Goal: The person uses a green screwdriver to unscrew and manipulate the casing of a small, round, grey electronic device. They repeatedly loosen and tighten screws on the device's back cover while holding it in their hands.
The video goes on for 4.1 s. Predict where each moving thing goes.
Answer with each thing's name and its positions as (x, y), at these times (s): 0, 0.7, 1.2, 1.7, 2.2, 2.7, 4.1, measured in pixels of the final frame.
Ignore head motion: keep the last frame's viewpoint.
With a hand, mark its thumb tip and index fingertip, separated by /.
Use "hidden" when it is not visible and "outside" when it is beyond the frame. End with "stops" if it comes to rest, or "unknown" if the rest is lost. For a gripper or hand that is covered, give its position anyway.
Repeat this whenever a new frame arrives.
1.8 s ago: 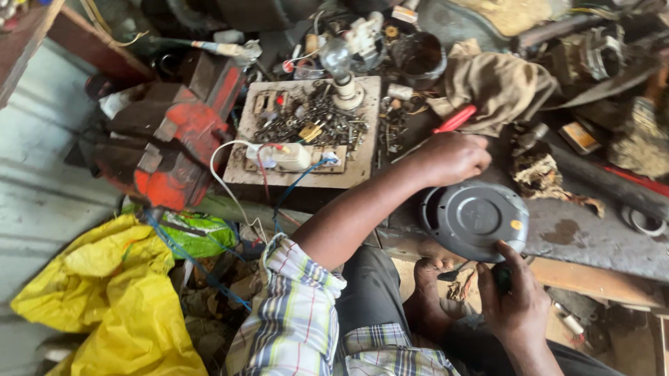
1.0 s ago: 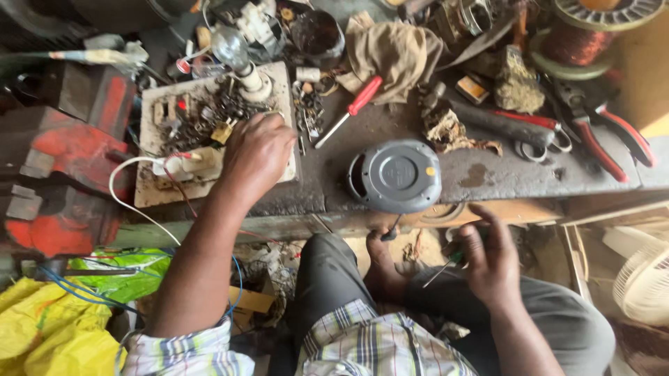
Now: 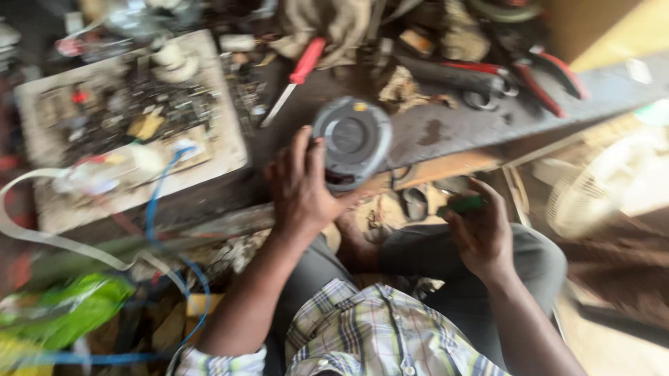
round grey electronic device: (350, 140) (359, 133) (431, 186) (498, 196) (573, 253) (590, 339) (593, 309)
green screwdriver: (463, 205) (453, 212) (490, 190) (529, 243) (577, 306) outside (589, 324)
left hand: (370, 193)/(321, 140) (373, 181)/(321, 117) (409, 235)/(390, 161) (475, 255)/(453, 161) (511, 268)/(527, 225) (544, 330)/(564, 304) (546, 318)/(571, 285)
right hand: (453, 217)/(474, 185) (448, 222)/(467, 188) (479, 196)/(480, 174) (520, 232)/(503, 209) (552, 317)/(539, 310) outside (572, 336)/(613, 332)

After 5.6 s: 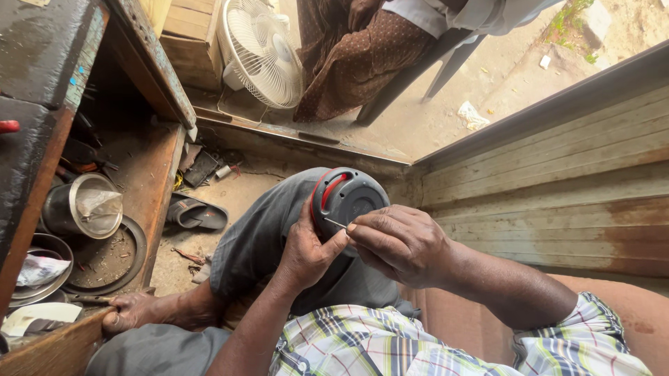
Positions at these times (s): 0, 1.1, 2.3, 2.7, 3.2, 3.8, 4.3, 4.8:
round grey electronic device: (350, 204) (348, 204) (347, 209) (345, 208) (335, 198) (353, 194) (351, 204) (350, 199)
left hand: (345, 232)/(328, 190) (351, 234)/(330, 192) (346, 235)/(326, 190) (347, 234)/(323, 190) (345, 232)/(318, 191) (350, 239)/(327, 207) (344, 232)/(333, 221) (341, 229)/(327, 214)
right hand: (353, 245)/(352, 226) (347, 250)/(355, 232) (355, 245)/(368, 228) (361, 243)/(354, 226) (370, 240)/(349, 222) (378, 205)/(340, 194) (350, 201)/(321, 198) (341, 205)/(327, 205)

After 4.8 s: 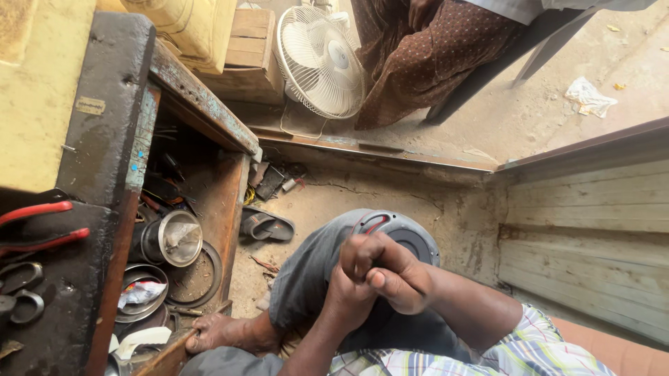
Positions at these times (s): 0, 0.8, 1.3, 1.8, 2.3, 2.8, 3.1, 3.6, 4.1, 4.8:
round grey electronic device: (399, 235) (414, 229) (407, 234) (403, 228) (408, 235) (400, 229) (385, 242) (357, 266) (381, 361) outside
left hand: (388, 273)/(374, 250) (383, 262)/(367, 232) (386, 265)/(372, 238) (384, 268)/(376, 243) (384, 265)/(368, 234) (388, 272)/(379, 242) (388, 261)/(380, 240) (362, 307)/(347, 258) (380, 369)/(368, 315) outside/(420, 354)
right hand: (378, 280)/(361, 276) (381, 269)/(366, 259) (367, 260)/(345, 257) (366, 280)/(342, 277) (370, 278)/(357, 271) (359, 272)/(335, 277) (344, 299)/(350, 272) (352, 358)/(382, 333) outside outside

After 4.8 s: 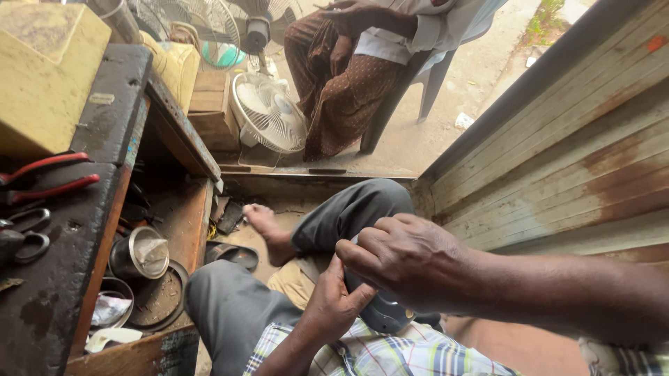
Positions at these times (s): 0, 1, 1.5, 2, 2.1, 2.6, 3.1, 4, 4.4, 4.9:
round grey electronic device: (376, 303) (361, 273) (369, 270) (375, 264) (374, 265) (372, 268) (371, 271) (373, 265) (366, 262) (363, 267)
green screwdriver: hidden (357, 262) (362, 258) (366, 263) (371, 262) (361, 254) (363, 248) (367, 238) (357, 241) (358, 244)
left hand: (376, 284)/(365, 249) (358, 273)/(351, 243) (365, 274)/(360, 243) (370, 273)/(367, 239) (371, 274)/(368, 238) (368, 268)/(365, 235) (367, 268)/(365, 241) (370, 263)/(366, 231) (365, 260)/(360, 232) (360, 261)/(358, 239)
right hand: (370, 278)/(350, 251) (363, 275)/(352, 253) (376, 276)/(362, 249) (388, 290)/(379, 258) (390, 297)/(371, 267) (375, 278)/(369, 253) (369, 257)/(369, 232) (372, 252)/(370, 225) (371, 255)/(364, 238) (362, 245)/(361, 224)

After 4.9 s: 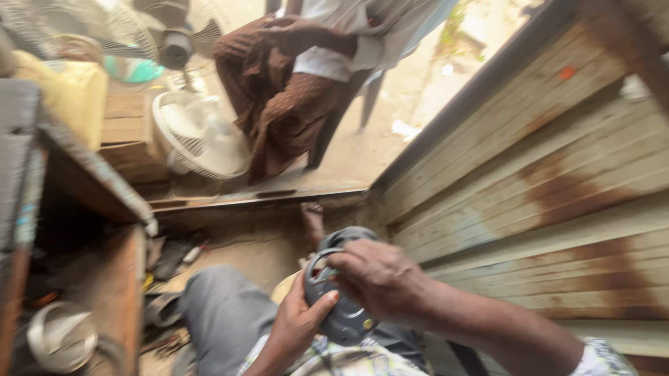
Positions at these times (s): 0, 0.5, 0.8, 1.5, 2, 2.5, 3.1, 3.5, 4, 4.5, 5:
round grey electronic device: (338, 299) (343, 299) (343, 306) (341, 304) (339, 302) (341, 289) (331, 280) (322, 278) (321, 284) (324, 283) (316, 279)
green screwdriver: (332, 287) (334, 290) (341, 288) (345, 283) (347, 280) (395, 273) (430, 297) (405, 294) (418, 299) (431, 303) (380, 295)
left hand: (333, 294)/(326, 268) (340, 298)/(332, 266) (341, 299)/(336, 273) (339, 299)/(331, 270) (337, 298)/(329, 269) (331, 294)/(322, 262) (313, 289)/(306, 261) (306, 282)/(299, 260) (304, 287)/(296, 263) (308, 286)/(301, 263) (299, 290)/(296, 264)
right hand: (336, 286)/(331, 263) (340, 297)/(330, 269) (349, 303)/(333, 276) (342, 302)/(338, 262) (343, 298)/(340, 259) (389, 286)/(407, 248) (424, 305)/(441, 276) (395, 305)/(402, 281) outside (416, 312)/(446, 270) (370, 300)/(367, 259)

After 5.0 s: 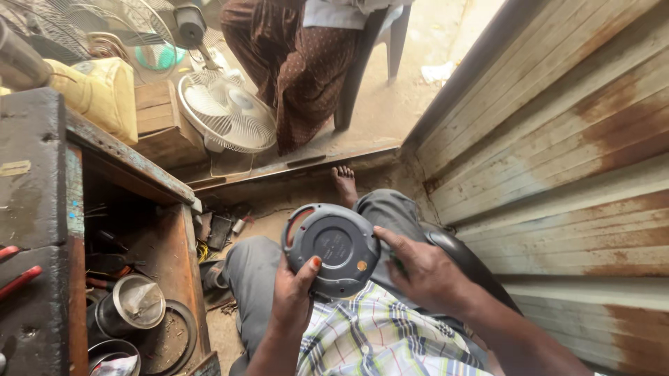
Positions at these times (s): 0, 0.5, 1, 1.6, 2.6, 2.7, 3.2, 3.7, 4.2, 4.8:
round grey electronic device: (332, 248) (317, 253) (318, 264) (332, 262) (322, 259) (321, 259) (326, 255) (327, 256) (332, 247) (335, 264)
green screwdriver: (397, 261) (375, 265) (390, 261) hidden (418, 249) (424, 258) (432, 262) (439, 265) (421, 301) (411, 305)
left hand: (314, 259)/(313, 234) (307, 275)/(318, 245) (311, 280)/(319, 256) (323, 283)/(334, 256) (314, 276)/(323, 254) (315, 277)/(322, 254) (318, 272)/(325, 246) (318, 273)/(327, 250) (323, 270)/(328, 245) (323, 284)/(335, 258)
right hand: (388, 266)/(381, 225) (366, 277)/(363, 228) (390, 271)/(373, 234) (450, 230)/(450, 200) (413, 257)/(413, 231) (405, 259)/(408, 239) (446, 247)/(450, 226) (432, 268)/(437, 245) (422, 309)/(429, 288) (410, 309)/(413, 290)

